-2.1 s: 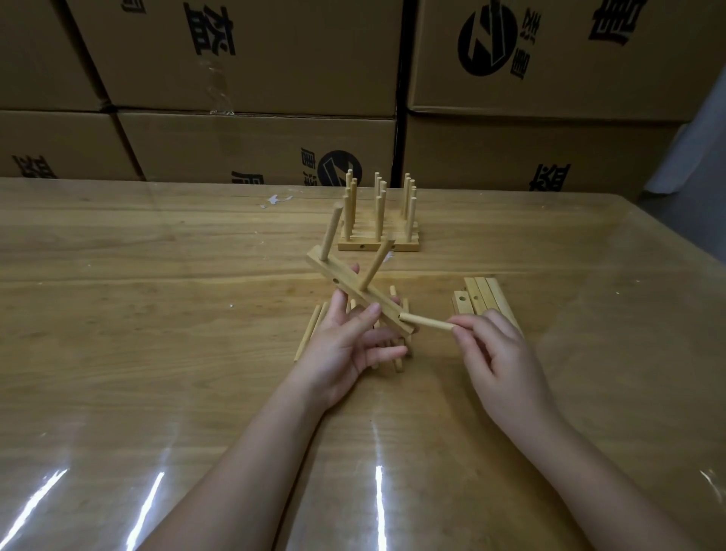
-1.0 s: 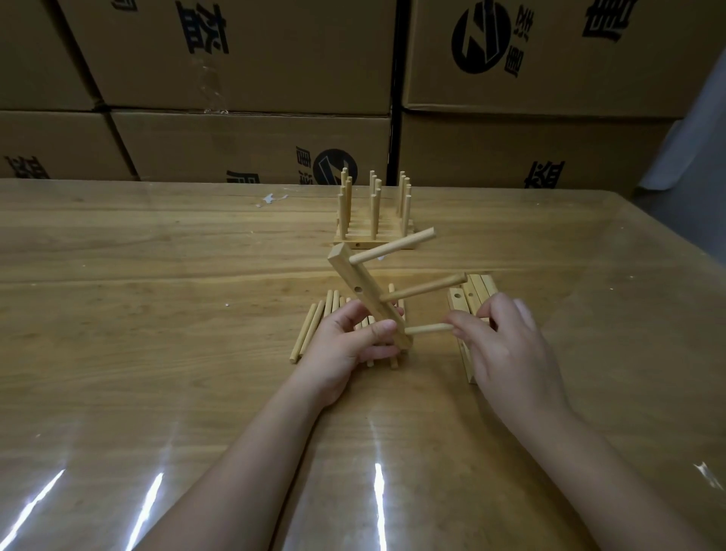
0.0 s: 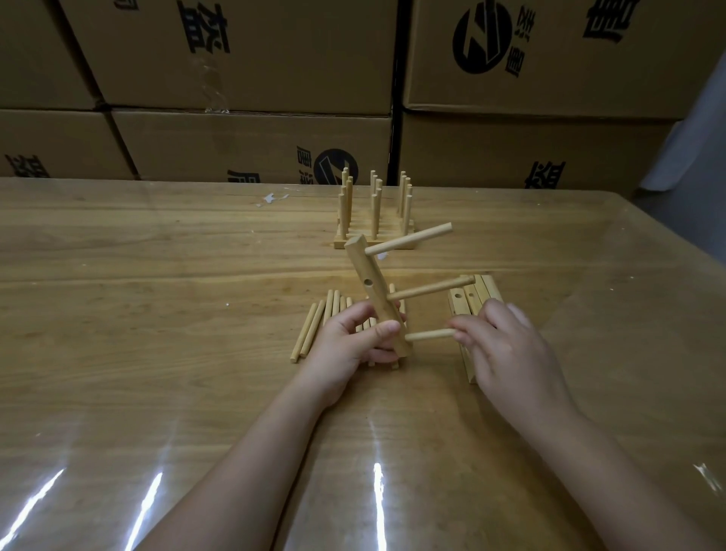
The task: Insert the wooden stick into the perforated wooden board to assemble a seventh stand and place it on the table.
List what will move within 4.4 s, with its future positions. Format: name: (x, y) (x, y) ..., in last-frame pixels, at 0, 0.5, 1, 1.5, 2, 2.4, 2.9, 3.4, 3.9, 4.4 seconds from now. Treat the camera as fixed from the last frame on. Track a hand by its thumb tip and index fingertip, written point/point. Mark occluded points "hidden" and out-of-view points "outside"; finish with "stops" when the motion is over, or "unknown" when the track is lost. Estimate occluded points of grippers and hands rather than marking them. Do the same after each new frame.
wooden bar with pegs: (378, 295) (382, 299) (387, 300) stops
wooden dowel: (438, 334) (438, 337) (439, 341) (441, 345) (432, 345) (420, 352) (416, 355) (414, 358) (420, 349) (414, 347)
left hand: (397, 324)/(403, 311) (397, 329)/(404, 313) (402, 332)/(407, 308) (405, 335)/(409, 309) (395, 316)/(406, 326) (388, 311)/(400, 328) (386, 310)/(399, 330) (388, 311)/(401, 332) (384, 305)/(399, 329) (384, 304)/(400, 297)
right hand: (463, 336)/(455, 331) (463, 343)/(453, 337) (461, 337)/(448, 338) (454, 336)/(443, 350) (439, 345)/(440, 342) (422, 355)/(430, 361) (418, 355)/(420, 365) (415, 355)/(419, 382) (418, 347)/(411, 329) (422, 357)/(417, 319)

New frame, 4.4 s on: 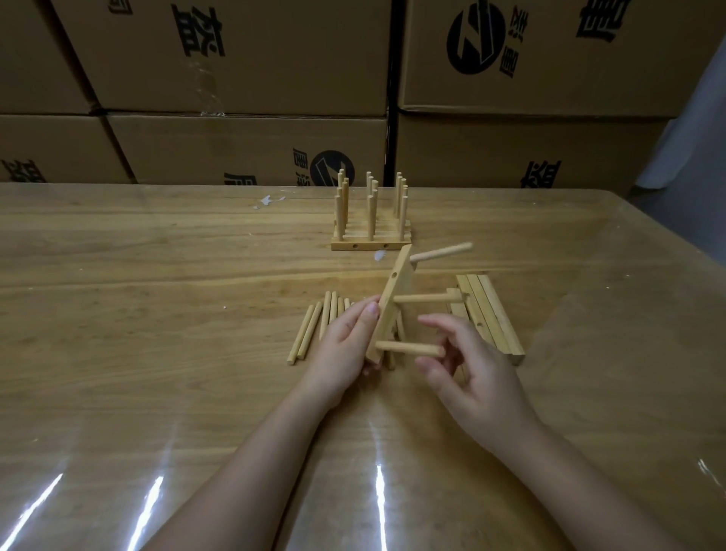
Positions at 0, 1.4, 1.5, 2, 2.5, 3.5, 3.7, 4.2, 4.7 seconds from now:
wooden bar with pegs: (389, 302) (387, 300) (383, 298) (399, 329) (391, 310) (421, 314) (415, 311) (365, 268) (370, 252)
wooden dowel: (411, 348) (414, 358) (419, 352) (472, 328) (457, 277) (477, 268) (475, 272) (402, 233) (404, 224)
left hand: (380, 305)/(396, 298) (388, 313)/(400, 320) (387, 311)/(397, 306) (388, 314)/(385, 307) (374, 305)/(372, 301) (378, 320)/(369, 294) (369, 310)/(359, 284) (331, 268)/(322, 256) (340, 254)/(325, 244)
right hand: (418, 357)/(412, 319) (422, 340)/(433, 391) (422, 342)/(436, 380) (479, 299)/(476, 327) (446, 319)/(448, 307) (473, 313)/(474, 304) (466, 318)/(465, 308) (483, 306)/(469, 313) (481, 306)/(470, 318)

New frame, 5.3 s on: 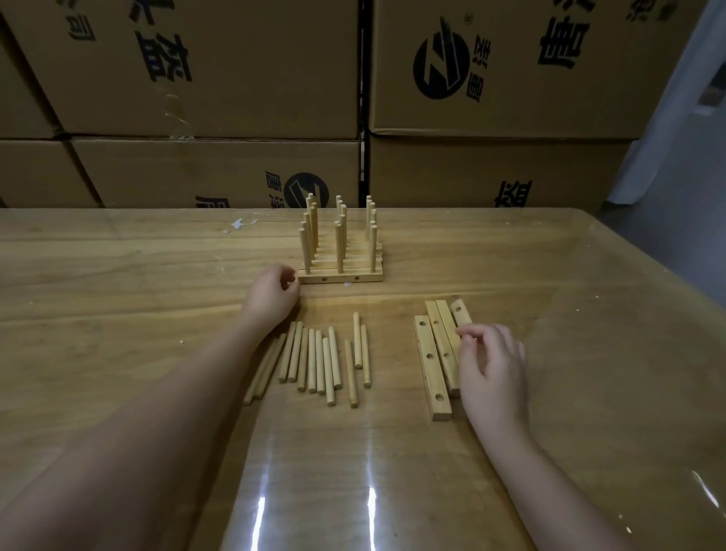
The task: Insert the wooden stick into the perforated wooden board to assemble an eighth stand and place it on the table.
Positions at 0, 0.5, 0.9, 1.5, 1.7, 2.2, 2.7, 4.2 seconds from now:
perforated wooden bar: (463, 317) (470, 326) (470, 331) (397, 345) (360, 368) (323, 343) (326, 342) (351, 361)
wooden dowel: (365, 356) (365, 356) (365, 356) (365, 356) (365, 356) (365, 355) (384, 369) (417, 336)
left hand: (298, 281)/(293, 269) (315, 334)/(322, 324) (330, 363)/(345, 358) (374, 387)/(382, 369) (357, 365)/(366, 373) (313, 329)/(347, 339) (315, 329)/(350, 338) (343, 352)/(358, 334)
right hand: (467, 340)/(457, 337) (477, 355)/(467, 335) (478, 346)/(484, 334) (402, 363)/(409, 366) (363, 393)/(366, 390) (365, 401)/(357, 390) (404, 398)/(398, 370) (426, 351)/(418, 336)

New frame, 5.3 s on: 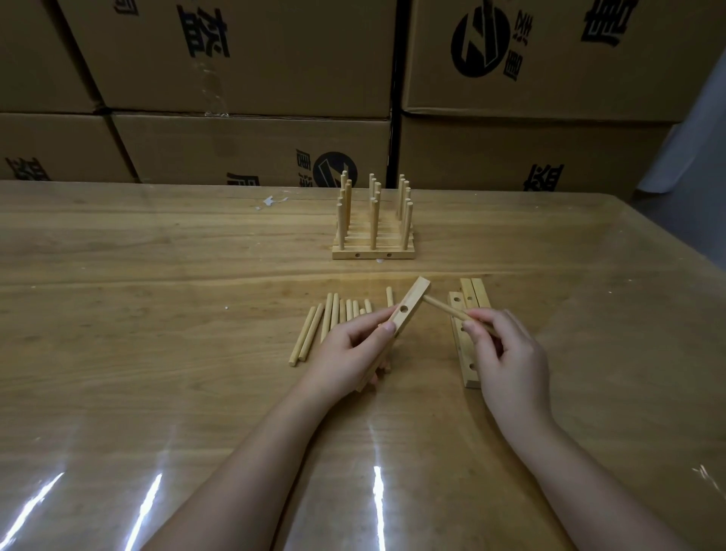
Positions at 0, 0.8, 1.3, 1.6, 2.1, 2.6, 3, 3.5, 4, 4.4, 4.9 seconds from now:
perforated wooden bar: (392, 325) (395, 327) (396, 331) (396, 333) (397, 336) (401, 338) (404, 341) (391, 327) (396, 337) (394, 339) (392, 341)
wooden dowel: (454, 312) (455, 316) (449, 317) (450, 320) (453, 324) (455, 326) (458, 330) (457, 308) (460, 320) stops
left hand: (394, 324)/(408, 302) (395, 330)/(406, 307) (410, 337)/(410, 299) (405, 353)/(414, 301) (402, 357)/(421, 304) (412, 363)/(428, 307) (410, 361)/(424, 301) (402, 341)/(410, 297) (402, 349)/(415, 311) (400, 354)/(419, 315) (404, 354)/(420, 315)
right hand: (469, 323)/(462, 314) (474, 322)/(463, 313) (457, 331)/(457, 327) (457, 336)/(454, 328) (465, 333)/(452, 329) (464, 327)/(449, 347) (465, 332)/(453, 354) (494, 297)/(476, 313) (477, 315)/(481, 356) (474, 312)/(482, 357) (473, 318)/(479, 359)

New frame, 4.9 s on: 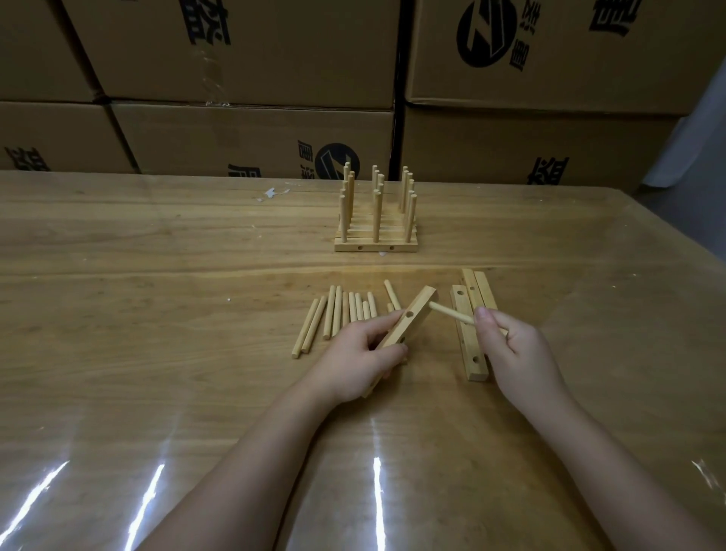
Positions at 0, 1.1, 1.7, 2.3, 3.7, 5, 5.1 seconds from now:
perforated wooden bar: (396, 334) (367, 317) (360, 302) (386, 312) (400, 317) (394, 329) (393, 330)
wooden dowel: (463, 317) (407, 249) (395, 235) (425, 249) (454, 272) (463, 305) (463, 305)
wooden dowel: hidden (404, 340) (435, 337) (431, 315) (441, 319) (427, 338) (427, 338)
left hand: (407, 347)/(424, 308) (368, 291)/(387, 320) (355, 286)/(375, 298) (388, 304)/(392, 308) (395, 330)/(398, 304) (396, 311)/(410, 334) (397, 313)/(411, 336)
right hand: (478, 311)/(483, 352) (420, 357)/(437, 368) (450, 333)/(445, 333) (453, 321)/(442, 310) (466, 321)/(448, 311) (433, 340)/(424, 336) (434, 340)/(422, 342)

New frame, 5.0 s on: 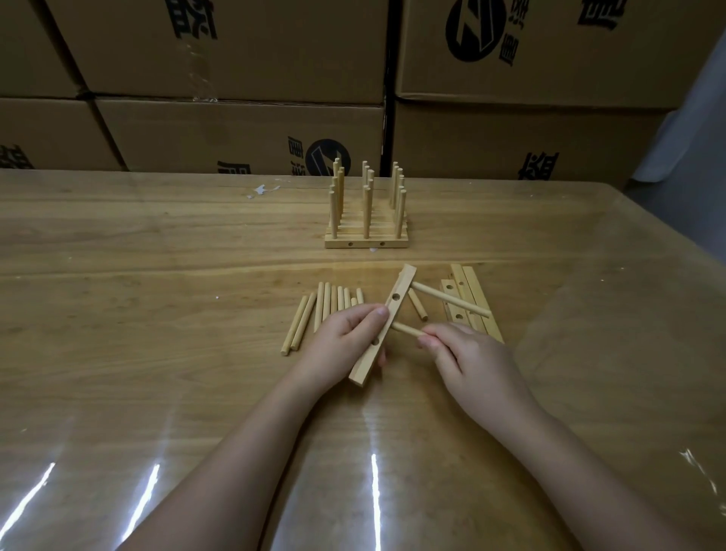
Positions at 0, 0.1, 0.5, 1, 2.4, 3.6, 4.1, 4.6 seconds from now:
perforated wooden bar: (382, 325) (382, 325) (381, 325) (383, 326) (337, 293) (339, 288) (341, 290) (347, 295)
wooden dowel: (451, 300) (451, 300) (451, 301) (453, 305) (370, 226) (363, 220) (370, 224) (385, 235)
wooden dowel: (416, 333) (416, 333) (413, 336) (413, 337) (367, 261) (368, 258) (379, 267) (389, 279)
wooden dowel: (416, 301) (416, 301) (416, 301) (416, 301) (416, 301) (397, 335) (388, 339) (376, 344)
left hand: (385, 307)/(399, 330) (385, 308)/(399, 331) (385, 311)/(402, 328) (387, 308)/(408, 317) (329, 275)/(361, 286) (325, 274)/(355, 282) (335, 273)/(354, 285) (341, 279)/(357, 295)
right hand: (421, 336)/(413, 332) (423, 335)/(411, 337) (420, 335)/(412, 359) (420, 333)/(407, 358) (417, 341)/(416, 315) (420, 360)/(423, 344) (406, 350)/(402, 343) (405, 358)/(389, 344)

